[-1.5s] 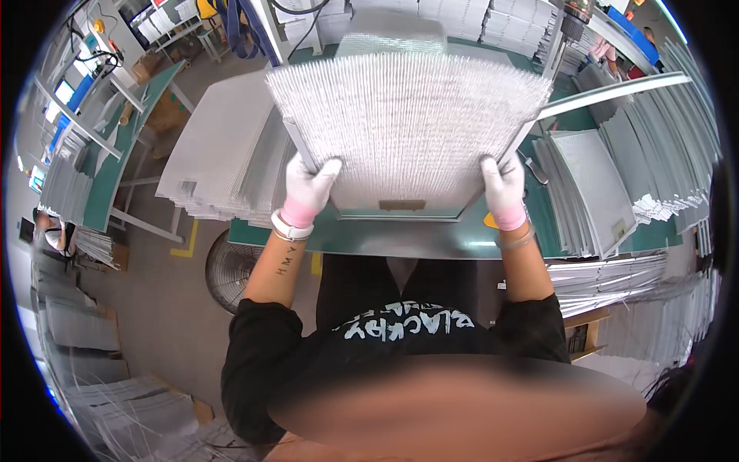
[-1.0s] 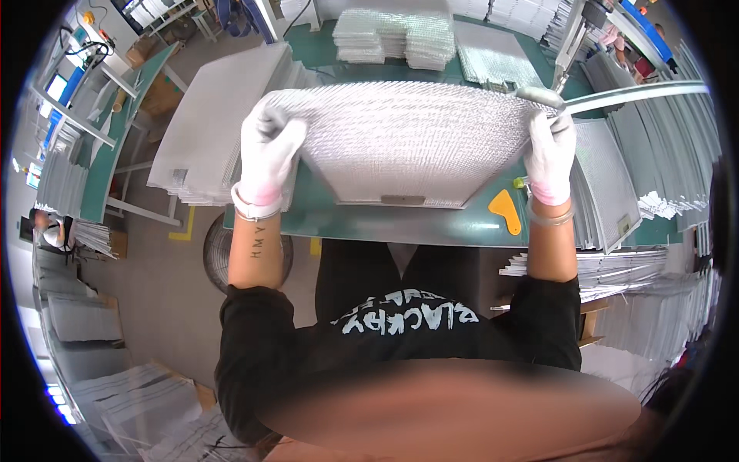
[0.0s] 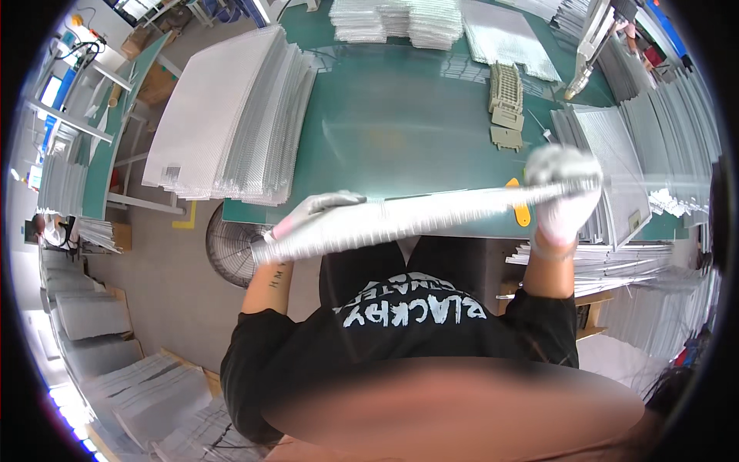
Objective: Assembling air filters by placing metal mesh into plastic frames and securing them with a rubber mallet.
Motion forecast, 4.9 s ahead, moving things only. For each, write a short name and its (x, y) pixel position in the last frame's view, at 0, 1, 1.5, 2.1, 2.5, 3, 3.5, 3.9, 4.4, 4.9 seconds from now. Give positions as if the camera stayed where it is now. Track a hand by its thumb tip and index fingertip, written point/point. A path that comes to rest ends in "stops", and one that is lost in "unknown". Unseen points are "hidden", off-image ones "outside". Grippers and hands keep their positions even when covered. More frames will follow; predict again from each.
framed metal mesh filter: (416, 217) (423, 270) (415, 123) (423, 134) (435, 253) (431, 242) (427, 142) (434, 140) (434, 151) (415, 161)
left hand: (342, 211)/(355, 202) (383, 208)/(396, 205) (309, 97)/(302, 79) (321, 125)/(322, 113) (369, 241)/(396, 209) (351, 195)/(362, 178) (324, 127)/(315, 107) (327, 130)/(326, 112) (333, 133)/(326, 101) (361, 129)/(342, 112)
right hand: (565, 182)/(554, 169) (550, 274)/(542, 262) (526, 89)/(526, 81) (537, 102)/(530, 98) (553, 255)/(547, 240) (557, 238)/(550, 218) (549, 121)/(543, 109) (544, 118)/(612, 89) (565, 139)/(538, 98) (499, 133)/(446, 103)

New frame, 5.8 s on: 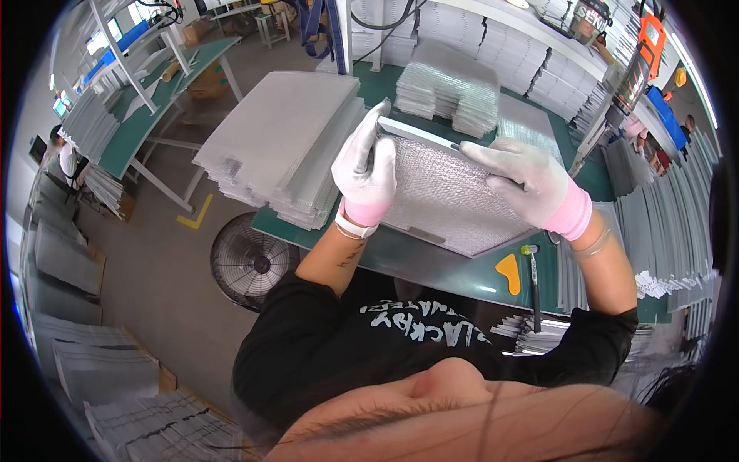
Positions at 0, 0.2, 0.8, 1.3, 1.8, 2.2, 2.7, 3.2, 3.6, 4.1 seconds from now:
framed metal mesh filter: (441, 194) (435, 197) (450, 169) (443, 172) (460, 173) (458, 173) (453, 176) (422, 193) (418, 234) (411, 237)
mallet with yellow-green head: (533, 280) (533, 280) (535, 269) (567, 284) (643, 247) (584, 240) (531, 260) (532, 265) (528, 267) (510, 294)
left hand: (397, 138)/(379, 109) (382, 143)/(368, 117) (397, 97)/(402, 73) (537, 234)/(555, 238) (546, 221)/(562, 174) (546, 219)/(562, 175) (535, 238)/(528, 222) (320, 129)/(351, 151) (335, 161)/(356, 179) (335, 172)/(351, 186)
right hand: (500, 184)/(467, 145) (494, 186)/(458, 149) (540, 254)/(548, 241) (558, 296)/(559, 279) (614, 270)/(632, 234) (589, 267)/(602, 231) (529, 270)/(535, 249) (510, 247)/(517, 230) (528, 295)/(542, 282) (507, 328)/(522, 304)

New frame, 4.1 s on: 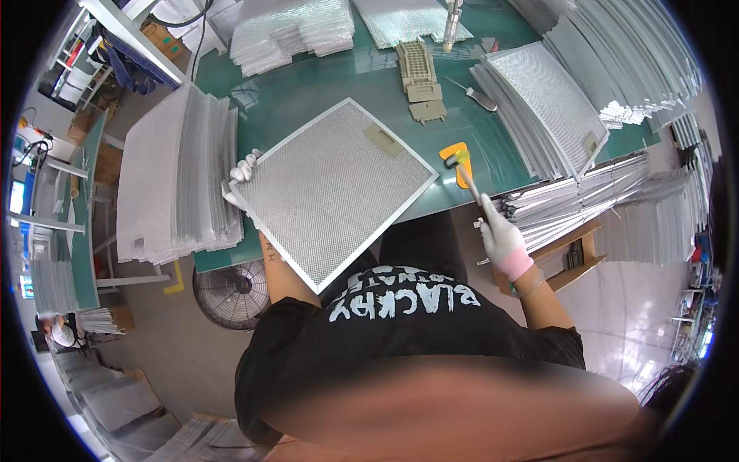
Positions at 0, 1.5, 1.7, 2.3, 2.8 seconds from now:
framed metal mesh filter: (333, 188) (354, 195) (408, 188) (549, 92) (549, 97)
mallet with yellow-green head: (471, 187) (477, 137) stops
left hand: (226, 178)/(244, 182) (231, 141)/(256, 165) (284, 96)/(306, 122) (160, 227)/(136, 229) (169, 232)/(143, 234)
right hand: (484, 226)/(486, 195) (482, 177)/(487, 147) (507, 184)/(517, 155) (605, 133)/(605, 127) (591, 140)/(600, 134)

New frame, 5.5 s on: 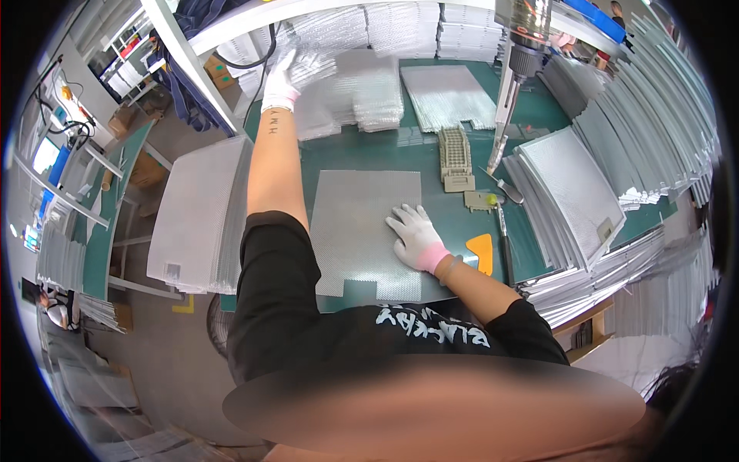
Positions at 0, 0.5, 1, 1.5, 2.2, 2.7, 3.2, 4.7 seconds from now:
coarse notched mesh sheet: (337, 55) (375, 192) (375, 220) (377, 223) (384, 217) (384, 217) (384, 217) hidden
thin notched mesh sheet: (448, 94) (448, 94) (448, 94) (448, 94) (464, 102) (460, 93) (383, 130) (384, 218)
left hand: (322, 56)/(325, 49) (330, 237)/(314, 210) (346, 258)/(327, 228) (347, 260)/(330, 231) (355, 259)/(353, 233) (354, 257)/(352, 231) (369, 248)/(358, 211) (358, 244)/(347, 208)
right hand: (407, 240)/(400, 218) (455, 216)/(443, 198) (424, 248)/(441, 211) (423, 251)/(433, 220) (448, 130)/(466, 126) (461, 104)/(487, 102) (426, 221)/(454, 180) (466, 214)/(467, 198)

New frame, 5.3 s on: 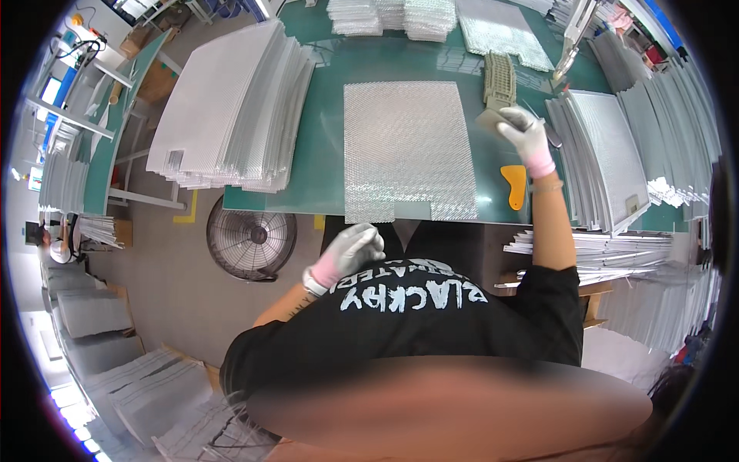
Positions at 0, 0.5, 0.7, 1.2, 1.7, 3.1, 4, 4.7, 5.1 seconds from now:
thin notched mesh sheet: (408, 148) (408, 148) (408, 148) (408, 148) (405, 161) (417, 168) (408, 138) (408, 138) (402, 121)
gray-green plastic latch: (494, 121) (411, 234) (415, 239) (414, 239) (412, 236) (436, 230) (420, 188) (420, 188) (391, 174)
foldable silver frame strip: hidden hidden hidden hidden hidden hidden (467, 244) (476, 230) (473, 208)
left hand: (368, 229)/(373, 232) (383, 228)/(393, 228) (384, 229)/(394, 231) (390, 232)/(400, 234) (397, 231)/(409, 233) (435, 207)/(450, 188) (302, 191)/(334, 201) (400, 247)/(395, 223) (445, 179)/(456, 185)
right hand: (498, 133)/(497, 116) (418, 241)/(416, 229) (422, 240)/(420, 230) (419, 238)/(417, 230) (437, 228)/(433, 232) (430, 242)/(426, 241) (546, 256)/(533, 246) (478, 146)/(472, 143) (469, 217)/(482, 188)

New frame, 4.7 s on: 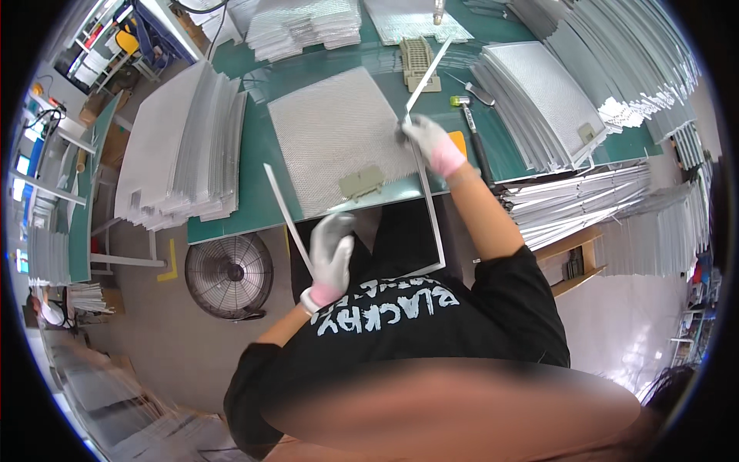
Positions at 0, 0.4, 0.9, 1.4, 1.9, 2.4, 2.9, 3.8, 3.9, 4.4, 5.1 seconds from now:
thin notched mesh sheet: (341, 141) (333, 124) (327, 102) (330, 114) (328, 99) (295, 73) outside (332, 113) (337, 126) (337, 141) (352, 214)
gray-green plastic latch: (361, 182) (331, 175) (329, 145) (339, 156) (345, 147) (321, 162) (319, 73) (341, 175) (344, 182) (328, 168) (333, 171)
foldable silver frame strip: (430, 206) (417, 183) (406, 185) (423, 188) (428, 183) (429, 173) (418, 117) (430, 89) (433, 98) (407, 109) (414, 137)
left hand: (353, 240)/(341, 218) (380, 163)/(395, 167) (376, 129)/(383, 128) (380, 174)/(392, 161) (277, 173)/(269, 153) (216, 192)/(229, 168) (234, 98)/(223, 89) (257, 153)/(247, 134) (268, 160)/(258, 144) (238, 162)/(236, 150) (282, 216)/(289, 185)
right hand: (406, 124)/(401, 123) (416, 193)/(421, 162) (403, 189)/(405, 163) (387, 131)/(387, 134) (401, 130)/(400, 125) (408, 109)/(409, 111) (408, 50)/(422, 62) (410, 98)/(406, 82) (408, 113)/(407, 97) (434, 65)/(428, 56) (456, 138)/(448, 132)

